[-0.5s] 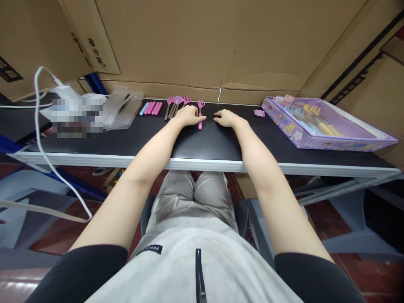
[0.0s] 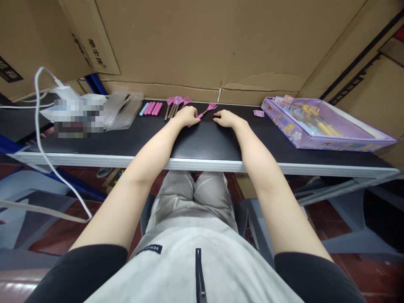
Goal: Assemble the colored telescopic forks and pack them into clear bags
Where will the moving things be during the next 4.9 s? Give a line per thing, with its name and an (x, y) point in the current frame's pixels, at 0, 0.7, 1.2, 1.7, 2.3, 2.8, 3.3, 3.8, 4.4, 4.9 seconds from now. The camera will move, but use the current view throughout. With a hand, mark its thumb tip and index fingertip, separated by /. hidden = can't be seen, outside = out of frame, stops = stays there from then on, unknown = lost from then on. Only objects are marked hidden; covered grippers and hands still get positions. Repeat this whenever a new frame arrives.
pink telescopic fork: (203, 113) (205, 113) (208, 107) (213, 103) (211, 104) (210, 104) (209, 99) (207, 92) (211, 96) (209, 95)
left hand: (197, 120)/(196, 120) (193, 117)/(193, 117) (194, 113)/(197, 111) (200, 116)/(204, 113) (204, 111)/(204, 113) (202, 110)/(202, 113) (200, 105)/(201, 106) (188, 98)/(189, 101) (167, 102)/(168, 103) (165, 98)/(166, 101)
right hand: (214, 121)/(211, 116) (214, 120)/(211, 116) (215, 117)/(214, 109) (221, 88)/(220, 99) (218, 91)/(217, 98) (214, 92)/(215, 101) (215, 84)/(217, 95) (233, 80)/(226, 89) (257, 82)/(255, 95) (261, 81)/(254, 94)

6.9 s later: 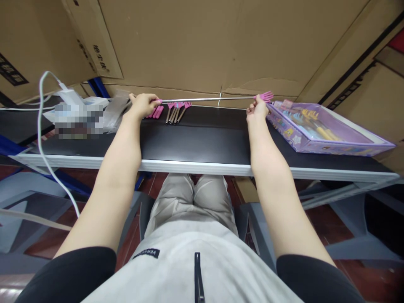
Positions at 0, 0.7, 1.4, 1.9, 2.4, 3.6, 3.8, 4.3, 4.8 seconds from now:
pink telescopic fork: (206, 98) (203, 101) (201, 102) (203, 96) (209, 99) (204, 107) (207, 110) (201, 113) (197, 117)
left hand: (161, 101)/(158, 106) (188, 106)/(189, 110) (191, 107)/(189, 113) (177, 101)/(177, 105) (165, 98)/(160, 105) (200, 113)/(197, 119) (204, 116)/(200, 124) (202, 116)/(197, 124) (195, 120)/(197, 122)
right hand: (261, 88)/(256, 99) (214, 82)/(217, 97) (206, 89)/(212, 100) (233, 83)/(232, 93) (258, 95)/(258, 100) (203, 87)/(215, 100) (205, 87)/(216, 100) (199, 110)/(201, 114) (191, 123)/(194, 122)

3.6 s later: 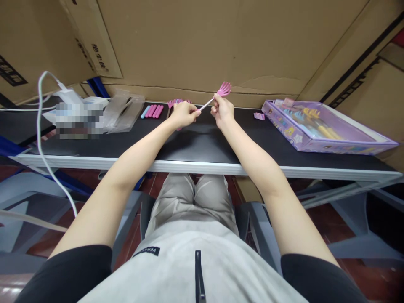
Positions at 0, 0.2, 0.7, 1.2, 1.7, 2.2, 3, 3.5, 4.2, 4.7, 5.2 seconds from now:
pink telescopic fork: (205, 106) (207, 109) (201, 112) (197, 116) (220, 115) stops
clear plastic bag: hidden hidden hidden hidden hidden hidden hidden hidden (126, 109) (131, 106) (159, 112)
left hand: (200, 112)/(197, 118) (205, 115)/(200, 123) (202, 115)/(197, 123) (196, 119)/(197, 122) (198, 122)/(201, 124) (197, 121)/(201, 125) (153, 101)/(151, 96) (141, 108)/(119, 95) (119, 107)/(117, 104) (143, 98)/(136, 92) (165, 110)/(161, 107)
right hand: (203, 85)/(215, 99) (205, 86)/(216, 99) (199, 109)/(201, 113) (191, 122)/(194, 122) (218, 116)/(217, 115) (222, 120)/(222, 117) stops

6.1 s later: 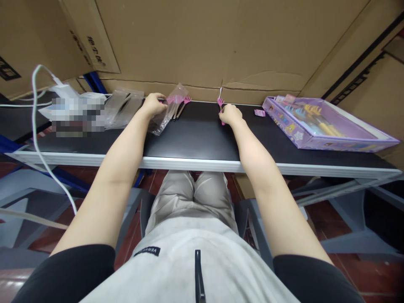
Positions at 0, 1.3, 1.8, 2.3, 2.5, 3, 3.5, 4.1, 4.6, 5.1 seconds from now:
clear plastic bag: (169, 109) (185, 94) (179, 97) (178, 98) (178, 99) (178, 98) (180, 103) (182, 108) (178, 112) (175, 111)
left hand: (166, 109)/(167, 100) (186, 102)/(185, 83) (174, 95)/(171, 80) (166, 93)/(163, 81) (165, 96)/(161, 83) (165, 96)/(161, 84) (171, 97)/(161, 89) (169, 95)/(157, 81) (192, 124)/(192, 104) (186, 118)/(190, 108)
right hand: (222, 116)/(221, 115) (196, 109)/(203, 108) (201, 114)/(207, 110) (210, 110)/(212, 104) (212, 110)/(213, 104) (212, 109)/(213, 103) (213, 112)/(214, 107) (215, 113)/(214, 108) (209, 115)/(208, 109) (203, 115)/(206, 111)

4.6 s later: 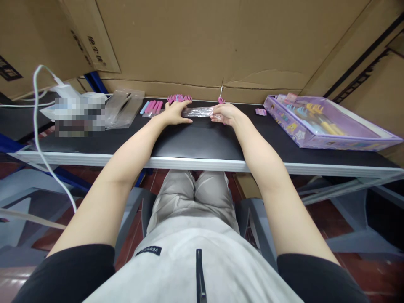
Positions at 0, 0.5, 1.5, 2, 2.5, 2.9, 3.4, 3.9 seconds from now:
clear plastic bag: (179, 111) (176, 111) (175, 110) (176, 105) (175, 108) (175, 111) (173, 110) (167, 106)
left hand: (193, 123)/(192, 103) (187, 117)/(190, 108) (196, 122)/(195, 111) (200, 118)/(200, 110) (193, 113)/(193, 111) (189, 115)/(190, 114) (187, 113)/(190, 113) (181, 109)/(184, 107)
right hand: (210, 114)/(209, 108) (204, 114)/(207, 110) (200, 113)/(197, 112) (204, 110)/(197, 111) (208, 102)/(209, 105) (219, 114)/(225, 111) (226, 116)/(229, 112) (235, 110)/(232, 106)

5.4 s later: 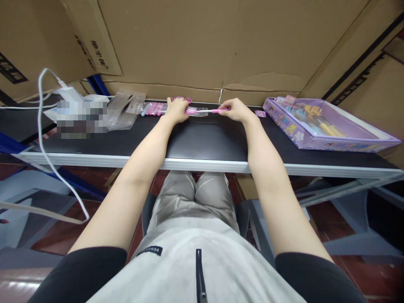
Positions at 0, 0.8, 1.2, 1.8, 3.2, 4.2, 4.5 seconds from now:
pink telescopic fork: (208, 111) (192, 113) (191, 113) (192, 112) (183, 112) (180, 113) (180, 113)
left hand: (187, 115)/(189, 111) (190, 115)/(193, 114) (188, 114)/(191, 114) (186, 113)/(190, 112) (192, 115)/(196, 115) stops
right hand: (213, 114)/(216, 113) (203, 118)/(208, 115) (208, 118)/(212, 115) (215, 114)/(216, 114) (200, 119)/(210, 117) (198, 120)/(206, 119) (199, 119)/(207, 120)

